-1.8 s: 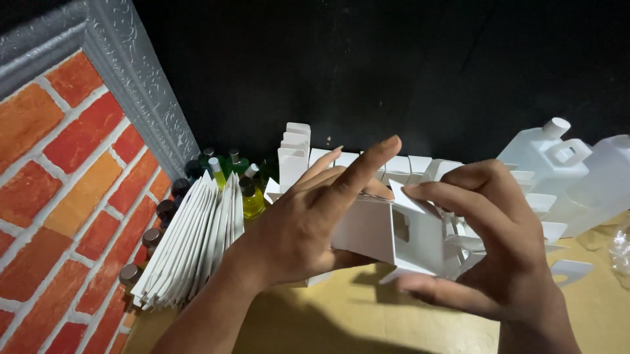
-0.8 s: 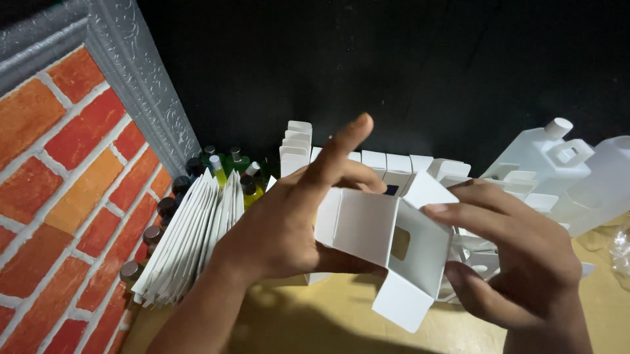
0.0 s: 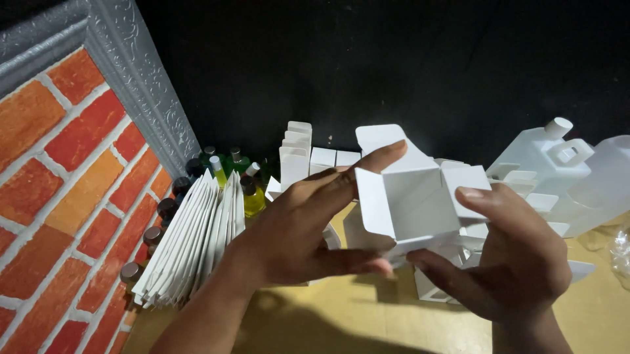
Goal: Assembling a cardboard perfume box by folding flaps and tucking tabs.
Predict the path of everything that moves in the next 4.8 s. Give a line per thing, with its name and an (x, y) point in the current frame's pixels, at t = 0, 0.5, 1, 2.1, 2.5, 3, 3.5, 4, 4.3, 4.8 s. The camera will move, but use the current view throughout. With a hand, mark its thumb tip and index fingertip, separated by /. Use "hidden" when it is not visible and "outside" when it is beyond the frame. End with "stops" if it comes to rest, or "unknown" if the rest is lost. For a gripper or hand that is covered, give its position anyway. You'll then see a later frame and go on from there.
white cardboard perfume box with round-hole flap: (404, 211) (411, 231) (411, 228) (412, 235) (409, 240) (398, 243) (391, 254) (381, 267) (377, 267) (386, 262)
left hand: (388, 263)/(394, 148) (381, 291)/(392, 162) (392, 269)/(391, 152) (381, 270)/(371, 199) (381, 266)/(378, 191) (342, 275)/(389, 213) (357, 247)/(404, 185) (338, 287)/(408, 197) (370, 274)/(400, 221) (369, 300)/(408, 213)
right hand: (426, 255)/(473, 196) (509, 229)/(461, 157) (492, 218)/(514, 132) (485, 237)/(449, 210) (479, 260)/(453, 230) (449, 265)/(435, 251) (436, 284)/(420, 269) (437, 283)/(421, 261) (431, 274)/(418, 248) (458, 215)/(439, 174)

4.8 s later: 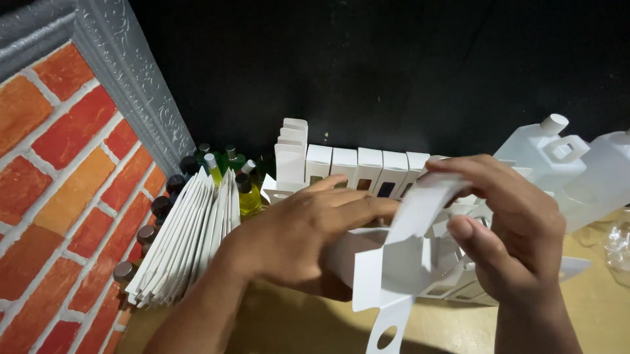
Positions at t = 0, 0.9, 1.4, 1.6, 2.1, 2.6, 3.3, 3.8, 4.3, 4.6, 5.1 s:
white cardboard perfume box with round-hole flap: (382, 261) (380, 235) (376, 241) (376, 234) (385, 232) (377, 225) (380, 212) (394, 207) (390, 206) (390, 209) (381, 213)
left hand: (365, 299)/(404, 212) (377, 250)/(398, 171) (378, 277)/(401, 176) (347, 205)/(395, 171) (388, 271)/(396, 162) (382, 264)/(393, 154) (380, 263)/(383, 140) (380, 244)/(387, 167) (371, 238)/(374, 154) (369, 247)/(380, 148) (367, 319)/(379, 133)
right hand: (454, 213)/(435, 172) (477, 219)/(446, 222) (426, 296)/(401, 242) (451, 285)/(436, 226) (417, 292)/(403, 241) (423, 280)/(415, 223) (425, 239)/(423, 167) (418, 246)/(428, 187) (413, 243)/(420, 182) (406, 244)/(419, 175) (395, 242)/(402, 173)

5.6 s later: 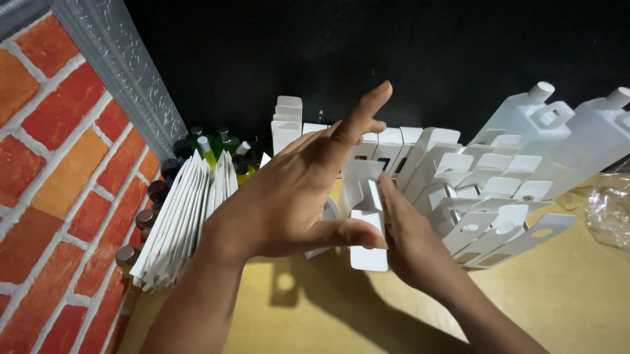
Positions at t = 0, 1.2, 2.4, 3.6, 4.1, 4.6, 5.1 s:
white cardboard perfume box with round-hole flap: (365, 206) (357, 225) (349, 228) (342, 231) stops
white cardboard perfume box with round-hole flap: (324, 224) (324, 224) (292, 222) (281, 225) (285, 218) (286, 211) (284, 208)
left hand: (377, 245)/(381, 90) (401, 238)/(407, 178) (309, 245)/(273, 225) (300, 241)/(265, 222) (301, 246)/(267, 220) (301, 242)/(265, 214) (295, 241)/(257, 213)
right hand: (379, 224)/(382, 176) (364, 192)/(365, 187) (350, 247)/(345, 209) (344, 254)/(344, 216) (345, 249)/(340, 215) (347, 247)/(341, 223) (344, 253)/(344, 215)

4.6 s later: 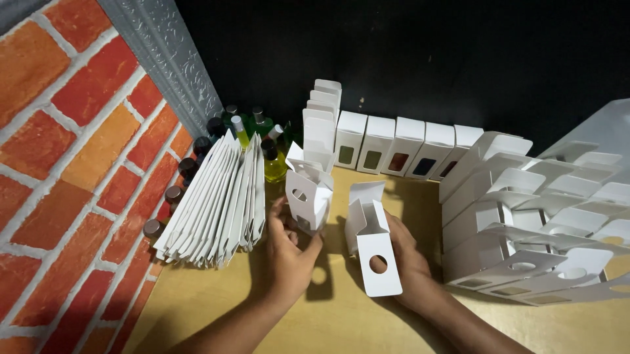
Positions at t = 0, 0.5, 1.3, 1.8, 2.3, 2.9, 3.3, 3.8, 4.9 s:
white cardboard perfume box with round-hole flap: (308, 203) (308, 198) (301, 208) (309, 197) (302, 193) (300, 196) stops
left hand: (321, 236)/(287, 202) (316, 233)/(280, 200) (315, 228)/(292, 214) (317, 230)/(281, 197) (319, 227)/(293, 204) (320, 228)/(281, 195) (321, 230)/(283, 195) (322, 229)/(279, 192) (347, 263)/(331, 229)
right hand: (370, 249)/(367, 221) (365, 256)/(372, 213) (366, 254)/(367, 213) (365, 255)/(368, 211) (367, 257)/(367, 211) (369, 257)/(366, 212) (366, 256)/(368, 212) (365, 256)/(368, 211) (366, 263)/(372, 238)

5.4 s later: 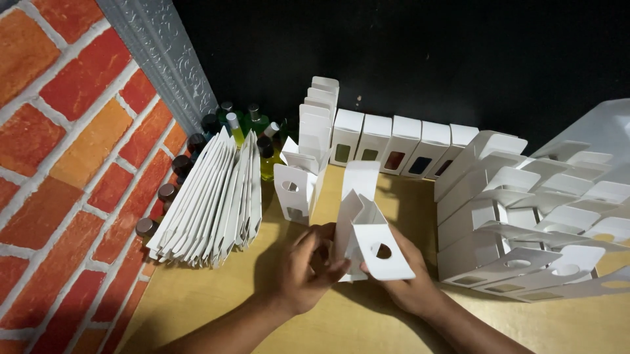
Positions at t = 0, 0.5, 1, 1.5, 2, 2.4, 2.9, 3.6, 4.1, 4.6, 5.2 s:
white cardboard perfume box with round-hole flap: (360, 236) (362, 254) (357, 268) (357, 269) (358, 272) (359, 274) (369, 277) (363, 271) (361, 269) (361, 268) (356, 265)
left hand: (351, 261)/(337, 237) (357, 276)/(333, 220) (358, 292)/(355, 259) (359, 293)/(354, 262) (360, 300)/(350, 260) (358, 299)/(343, 259) (361, 289)/(361, 260) (353, 281)/(358, 256) (350, 279)/(357, 257) (350, 286)/(354, 259) (340, 281)/(344, 255)
right hand: (363, 265)/(371, 230) (383, 274)/(390, 241) (368, 287)/(372, 255) (371, 289)/(386, 231) (371, 288)/(374, 252) (378, 288)/(373, 262) (393, 302)/(370, 257) (378, 278)/(366, 260) (381, 278)/(367, 261) (382, 300)/(367, 264) (379, 303)/(369, 262)

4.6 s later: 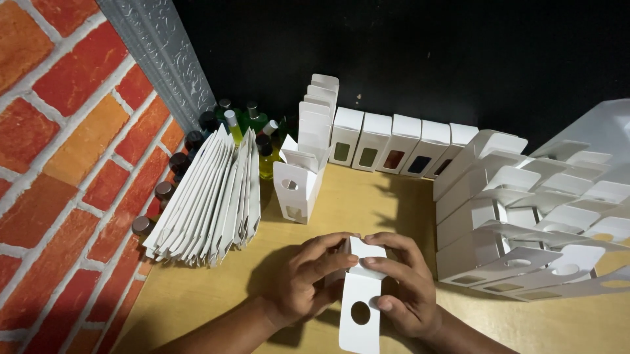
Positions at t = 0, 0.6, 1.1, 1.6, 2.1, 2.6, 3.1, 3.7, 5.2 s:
white cardboard perfume box with round-hole flap: (361, 267) (356, 265) (356, 264) (357, 263) (356, 264) (357, 263) (356, 261) (355, 262) (346, 264)
left hand: (350, 286)/(355, 258) (339, 280)/(344, 254) (341, 279)/(344, 254) (342, 280)/(346, 256) (342, 277)/(347, 258) (342, 280)/(343, 255) (340, 279)/(339, 241) (340, 278)/(342, 239) (340, 280)/(339, 234)
right hand: (383, 299)/(367, 263) (379, 303)/(369, 261) (375, 283)/(378, 262) (376, 281)/(378, 265) (376, 280)/(375, 269) (373, 282)/(373, 257) (373, 279)/(373, 256) (372, 280)/(378, 263) (363, 297)/(368, 242)

